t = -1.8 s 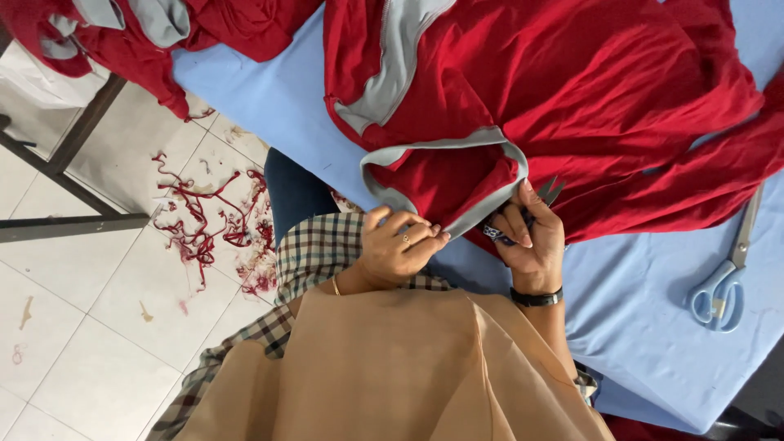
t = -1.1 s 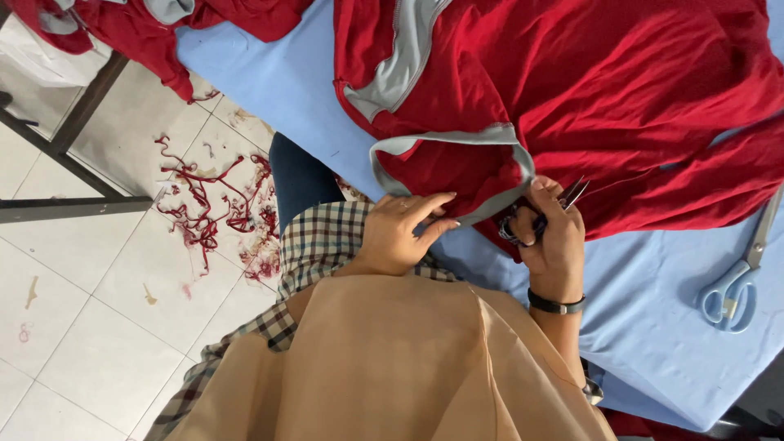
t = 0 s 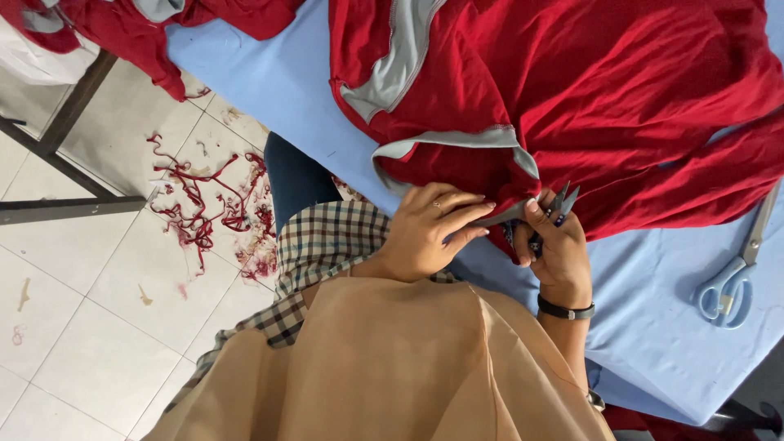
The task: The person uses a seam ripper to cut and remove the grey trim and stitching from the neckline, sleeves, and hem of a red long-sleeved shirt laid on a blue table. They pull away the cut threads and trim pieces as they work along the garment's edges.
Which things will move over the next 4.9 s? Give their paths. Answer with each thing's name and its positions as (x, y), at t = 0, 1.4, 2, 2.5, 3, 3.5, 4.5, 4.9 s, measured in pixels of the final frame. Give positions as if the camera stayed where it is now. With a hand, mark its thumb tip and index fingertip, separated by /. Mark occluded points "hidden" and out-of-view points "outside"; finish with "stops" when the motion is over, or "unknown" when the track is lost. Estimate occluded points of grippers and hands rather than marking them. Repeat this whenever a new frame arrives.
black thread snips with patterned lanyard: (556, 211) (555, 214) (552, 216) (545, 217) (511, 192) (513, 191) (566, 212) (565, 213)
left hand: (486, 225)/(490, 205) (483, 211)/(477, 201) (474, 211)/(475, 204) (476, 203)/(488, 203) (484, 196)/(488, 201) (470, 186)/(470, 177) (348, 181)/(367, 171) (247, 205)/(187, 170)
right hand: (531, 203)/(525, 204) (532, 205)/(523, 215) (530, 206)/(522, 208) (517, 207)/(512, 214) (493, 182)/(514, 186) (500, 179)/(519, 185) (565, 195)/(546, 209) (543, 206)/(532, 207)

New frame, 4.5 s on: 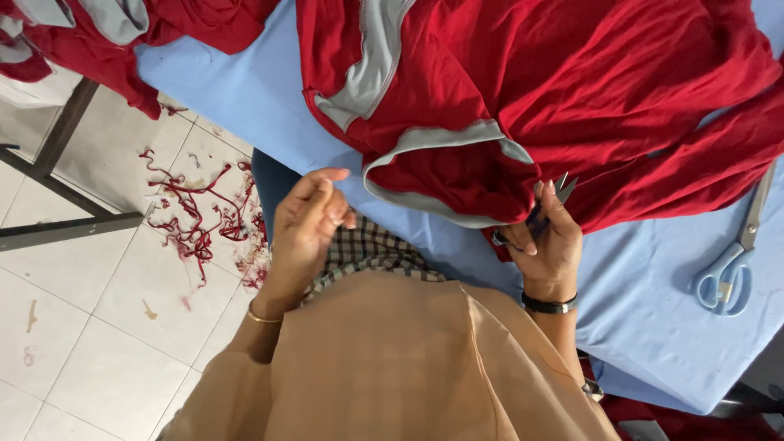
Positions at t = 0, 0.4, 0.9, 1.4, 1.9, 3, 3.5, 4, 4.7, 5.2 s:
red long-sleeved shirt with grey trim: (529, 98) (533, 98) (541, 92) (543, 90) (537, 92) (486, 77) (489, 87) (509, 84) (502, 85) (502, 85)
black thread snips with patterned lanyard: (551, 201) (551, 202) (542, 207) (538, 216) (533, 223) (675, 177) (783, 405) (754, 354) (712, 281) (714, 215)
left hand: (325, 185)/(345, 173) (231, 214)/(167, 183) (474, 193)/(474, 172) (488, 195)/(492, 192) (399, 167)/(406, 198) (222, 130)/(215, 92) (237, 125)/(227, 104) (300, 145)/(253, 83) (396, 210)/(407, 210) (306, 170)/(318, 158)
right hand: (549, 184)/(530, 199) (528, 196)/(517, 198) (525, 201)/(510, 210) (518, 205)/(504, 218) (509, 209)/(501, 223) (651, 162)/(666, 175) (757, 336)/(745, 347) unknown

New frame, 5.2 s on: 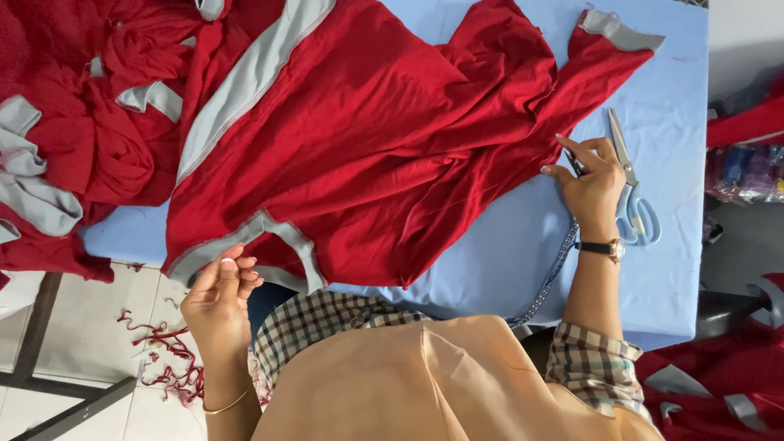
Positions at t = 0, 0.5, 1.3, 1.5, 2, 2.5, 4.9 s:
red long-sleeved shirt with grey trim: (374, 135) (374, 135) (374, 135) (374, 135) (374, 135) (374, 135) (407, 89)
black thread snips with patterned lanyard: (575, 163) (572, 205) (598, 195) (575, 214) (436, 259) (471, 220) hidden
left hand: (228, 261)/(237, 247) (259, 253)/(267, 239) (270, 247)/(279, 233) (311, 249)/(313, 221) (313, 305)/(324, 305) outside outside
right hand: (542, 164)/(560, 141) (548, 197)/(555, 200) (576, 186)/(580, 190) (550, 200)/(550, 204) (405, 256)/(389, 243) (435, 217)/(440, 207) unknown

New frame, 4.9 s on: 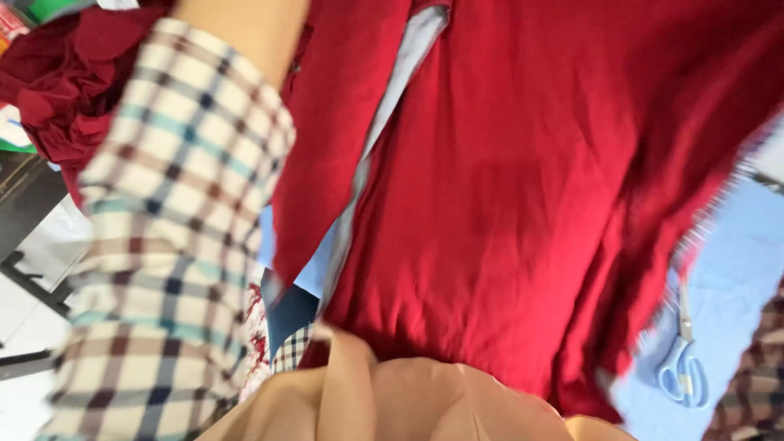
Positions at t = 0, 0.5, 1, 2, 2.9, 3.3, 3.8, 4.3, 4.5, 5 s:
red long-sleeved shirt with grey trim: (508, 172) (498, 229) (491, 217) (489, 186) (501, 189) (510, 176) (507, 199) (499, 192) (505, 186) (497, 169)
black thread snips with patterned lanyard: hidden hidden hidden (437, 193) (415, 152) (692, 196) (653, 238) (711, 252) (629, 289) hidden
left hand: (378, 42)/(379, 18) (320, 195)/(324, 171) (296, 216)/(291, 209) (386, 125)/(381, 126) (314, 92)/(315, 95) (137, 229)/(140, 234) (185, 320)/(166, 320) (350, 178)/(344, 160) (399, 130)/(393, 102) (390, 103)/(385, 110)

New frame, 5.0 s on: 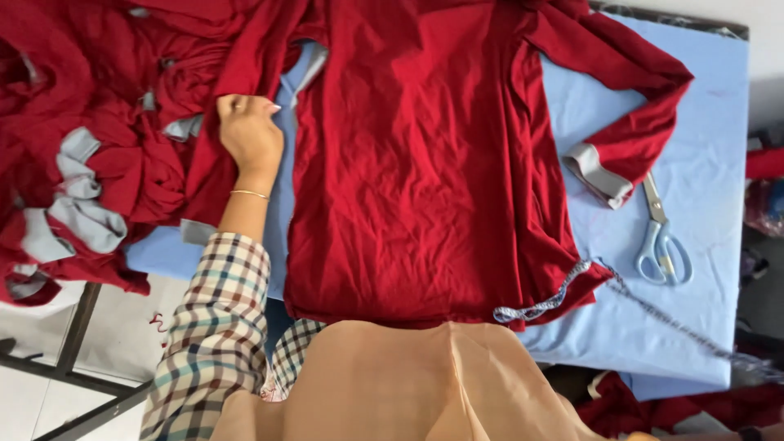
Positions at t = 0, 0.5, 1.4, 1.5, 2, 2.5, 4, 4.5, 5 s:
red long-sleeved shirt with grey trim: (416, 135) (424, 143) (427, 159) (422, 165) (420, 170) (420, 170) (428, 163) (425, 164) (411, 168)
black thread snips with patterned lanyard: hidden hidden (492, 234) (451, 240) (458, 218) (434, 235) (428, 230) (422, 228) (503, 224)
left hand: (273, 101)/(270, 111) (267, 103)/(267, 106) (427, 226)/(420, 203) (427, 229)/(427, 232) (384, 237)/(392, 248) (375, 244)/(382, 254) (321, 246)/(343, 259) (237, 279)/(260, 283) outside

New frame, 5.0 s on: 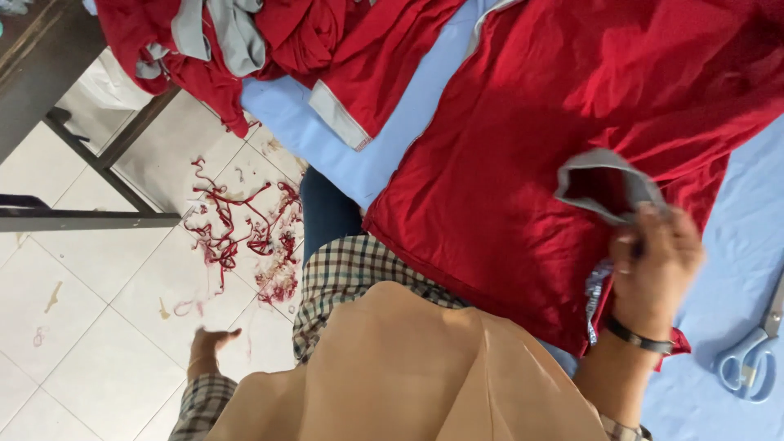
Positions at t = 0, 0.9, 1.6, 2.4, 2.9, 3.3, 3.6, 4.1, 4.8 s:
red long-sleeved shirt with grey trim: (564, 141) (585, 151) (562, 120) (582, 106) (582, 106) (567, 124) (577, 128) (579, 115) (586, 63)
black thread snips with patterned lanyard: (639, 243) (666, 262) (590, 106) (575, 47) outside (768, 94) outside (774, 97) hidden
left hand: (242, 330)/(198, 329) (320, 157)/(321, 148) (475, 17)/(477, 20) (256, 60)/(268, 44) unknown
right hand: (643, 209)/(642, 215) (643, 246)/(667, 243) (566, 90)/(572, 76) (556, 39)/(540, 51) (754, 107)/(758, 113) (739, 78)/(765, 77) outside (732, 84)/(744, 87) outside

